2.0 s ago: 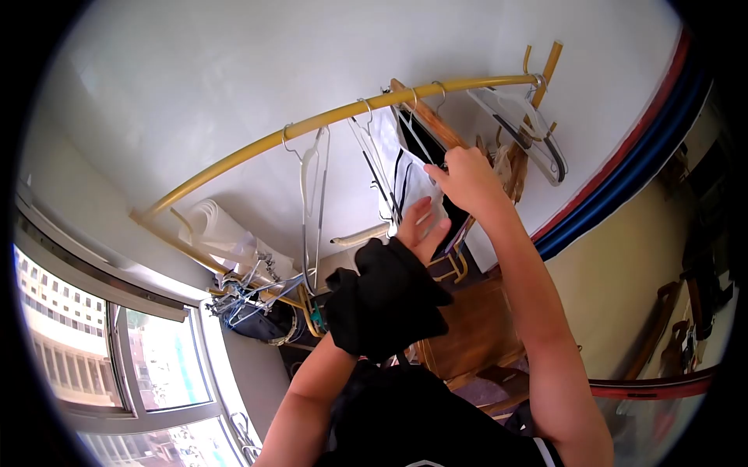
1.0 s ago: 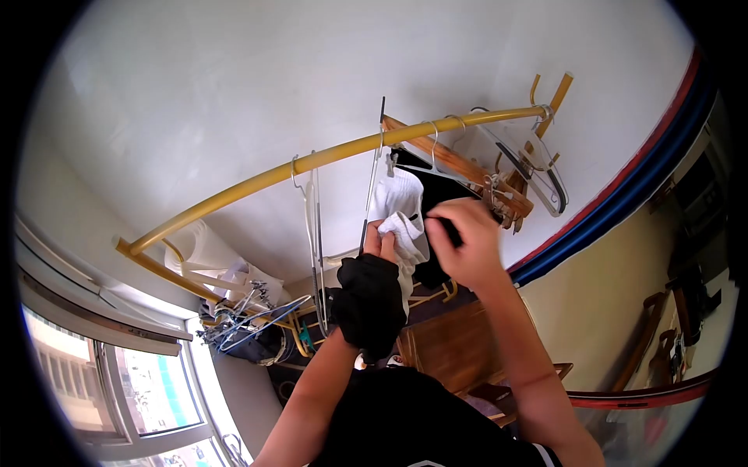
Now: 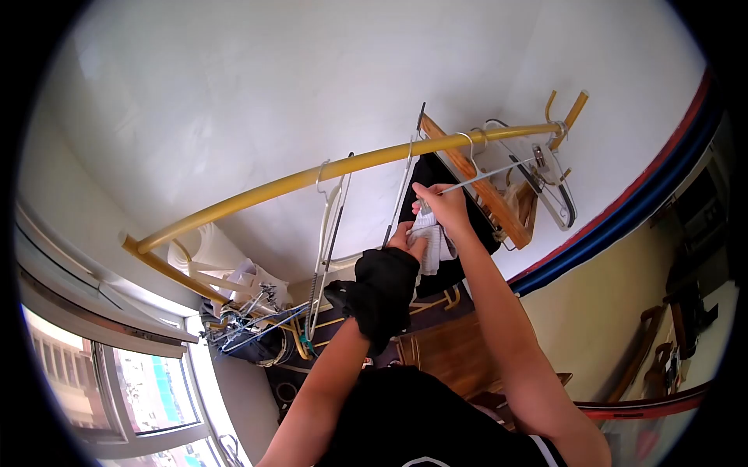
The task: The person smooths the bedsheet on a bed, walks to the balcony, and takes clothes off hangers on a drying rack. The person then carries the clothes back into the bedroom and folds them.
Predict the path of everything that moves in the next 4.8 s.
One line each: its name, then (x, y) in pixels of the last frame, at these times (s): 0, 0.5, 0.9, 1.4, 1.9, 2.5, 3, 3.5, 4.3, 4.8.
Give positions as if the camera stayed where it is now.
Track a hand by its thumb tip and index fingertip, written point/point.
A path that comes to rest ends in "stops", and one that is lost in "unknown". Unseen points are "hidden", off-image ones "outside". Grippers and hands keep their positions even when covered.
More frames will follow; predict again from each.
black garment: (379, 293) (376, 311) (371, 327) (369, 322) (403, 307) (438, 290) (409, 253) (409, 251) (398, 288) (384, 326)
white shorts with black trim: (429, 239) (428, 259) (431, 278) (474, 311) (432, 344) (424, 329) (409, 302) (398, 288) (396, 328) (386, 366)
black shorts: (458, 222) (458, 222) (458, 222) (458, 222) (458, 222) (458, 222) (470, 250) (431, 225) (432, 269) (429, 305)
grey clip hanger: (479, 176) (478, 179) (464, 174) stops
wooden clip hanger: (477, 181) (477, 181) (477, 181) (477, 181) (477, 181) (484, 185) (490, 187) (497, 176) (498, 170) (470, 180)
left hand: (421, 239)/(413, 221) (417, 253)/(412, 248) (415, 272)/(419, 270) (422, 259)/(430, 257) (484, 291)/(490, 279) (482, 277)/(453, 239) (438, 224)/(387, 205) (434, 227)/(427, 224) (429, 268)/(424, 263) (414, 294)/(415, 290)
right hand: (416, 188)/(418, 198) (422, 190)/(425, 203) (432, 208)/(438, 201) (481, 321)/(480, 285) (431, 292)/(432, 263) (499, 234)/(511, 222) (528, 220)/(528, 220) (465, 222)/(473, 205) (424, 197)/(427, 193) (424, 328)/(431, 304)

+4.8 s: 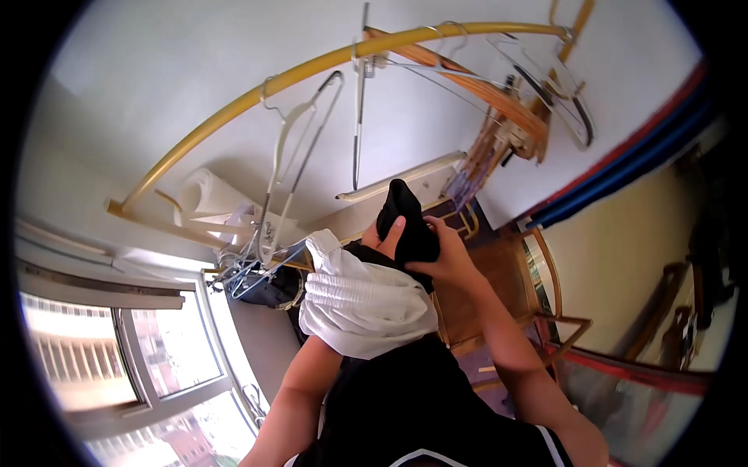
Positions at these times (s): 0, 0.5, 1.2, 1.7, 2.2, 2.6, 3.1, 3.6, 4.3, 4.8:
black garment: (367, 255) (425, 317) outside outside (593, 449) (640, 395) (678, 261) (697, 222) (698, 180) (701, 155)
white shorts with black trim: (365, 301) (378, 346) (512, 436) (556, 456) (588, 427) (656, 329) (685, 257) (701, 228) (701, 185) (698, 153)
black shorts: (407, 228) (470, 439) (498, 455) outside (595, 435) (655, 348) (687, 265) (705, 236) (706, 193) (706, 153)
left hand: (399, 216)/(403, 212) (475, 315)/(482, 314) (542, 464)/(539, 461) (546, 456)/(542, 455) (606, 426)/(600, 423) (659, 354)/(659, 340) (684, 279)/(684, 265) (695, 220)/(694, 217) (699, 177)/(696, 179) (692, 149)/(691, 155)
right hand: (415, 257)/(423, 229) (455, 465)/(483, 429) outside outside (598, 440)/(603, 428) (660, 358)/(656, 349) (689, 273)/(685, 270) (707, 236)/(704, 230) (707, 192)/(704, 193) (706, 154)/(705, 154)

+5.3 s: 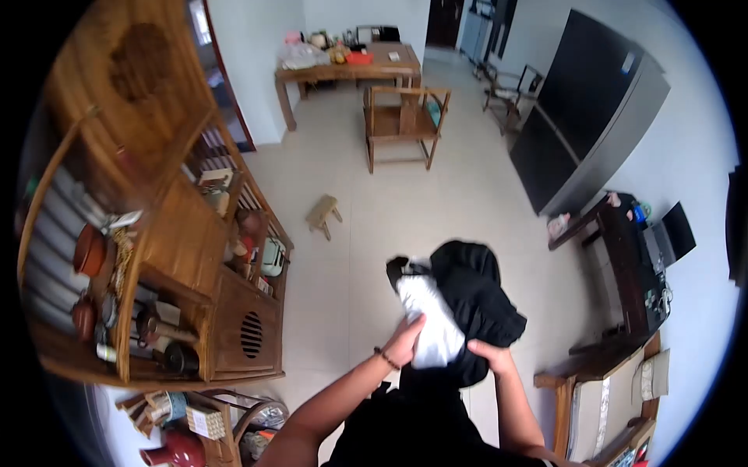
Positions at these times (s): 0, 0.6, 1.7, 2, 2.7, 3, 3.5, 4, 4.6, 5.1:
black garment: (401, 271) (304, 122) (236, 97) (214, 101) (179, 92) (178, 86) (187, 86) (192, 93) (213, 91) (208, 68)
white shorts with black trim: (430, 321) (341, 108) (247, 80) (217, 87) (187, 81) (184, 75) (190, 81) (198, 93) (221, 95) (207, 71)
black shorts: (477, 304) (393, 108) (259, 58) (228, 69) (203, 79) (200, 75) (200, 77) (211, 91) (228, 91) (223, 71)
left hand: (417, 312)/(430, 305) (341, 111)/(333, 109) (247, 78)/(244, 83) (221, 84)/(220, 88) (184, 81)/(185, 83) (181, 75)/(183, 77) (186, 79)/(190, 81) (194, 90)/(196, 91) (215, 93)/(216, 94) (205, 69)/(206, 69)
right hand: (468, 347)/(475, 314) (392, 109)/(390, 108) (261, 60)/(257, 61) (232, 70)/(228, 72) (200, 79)/(202, 82) (194, 79)/(198, 80) (193, 81)/(200, 80) (203, 95)/(208, 92) (223, 96)/(226, 92) (219, 73)/(224, 71)

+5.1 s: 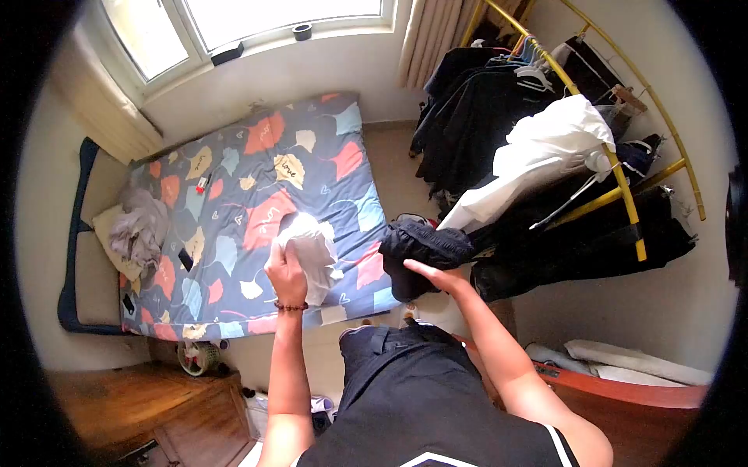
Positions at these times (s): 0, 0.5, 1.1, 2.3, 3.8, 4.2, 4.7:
black garment: (288, 222) (301, 252) (308, 266) (308, 266) (308, 266) (308, 266) (316, 276)
white shorts with black trim: (310, 257) (400, 243) (487, 234) (464, 190) (533, 113) stops
black shorts: (422, 251) (446, 274) (526, 257) (427, 232) (549, 112) stops
left hand: (289, 244)/(294, 240) (334, 183)/(348, 177) (465, 269)/(455, 236) (424, 221)/(439, 212) (555, 101)/(552, 93) (395, 154)/(391, 155) (324, 296)/(300, 291)
right hand: (405, 266)/(410, 241) (426, 286)/(416, 272) (492, 249)/(497, 234) (455, 239)/(463, 211) (540, 75)/(542, 86) (450, 90)/(455, 79) (360, 293)/(362, 286)

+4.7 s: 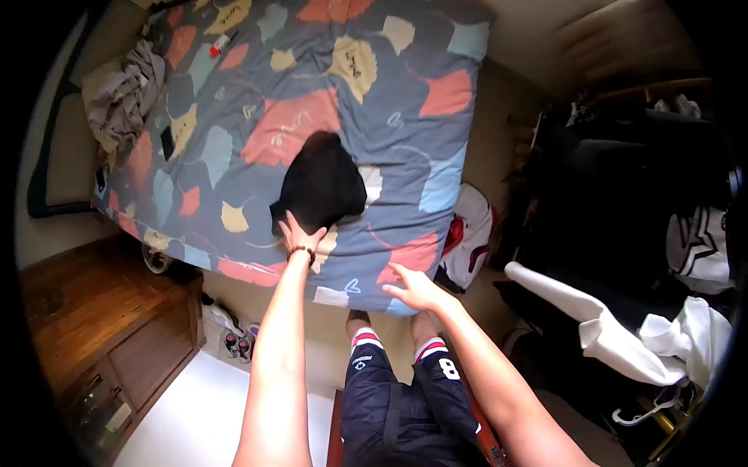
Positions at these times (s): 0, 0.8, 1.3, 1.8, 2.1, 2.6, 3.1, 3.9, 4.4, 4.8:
black garment: (320, 187) (461, 433) (556, 459) outside (574, 466) outside hidden hidden (619, 463) (619, 463)
left hand: (324, 232)/(287, 210) (419, 444)/(413, 430) (591, 409)/(595, 392) outside outside/(584, 451) outside unknown
right hand: (386, 287)/(394, 262) (499, 420)/(512, 384) outside outside outside outside unknown

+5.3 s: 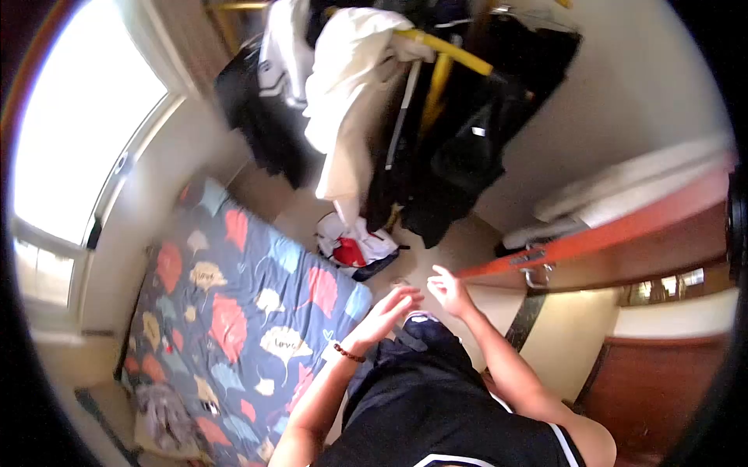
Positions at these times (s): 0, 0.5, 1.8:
left hand: (407, 300)/(420, 292) (488, 355)/(486, 349) (628, 371)/(622, 372)
right hand: (430, 284)/(435, 268) (492, 367)/(496, 364) (612, 396)/(609, 397)

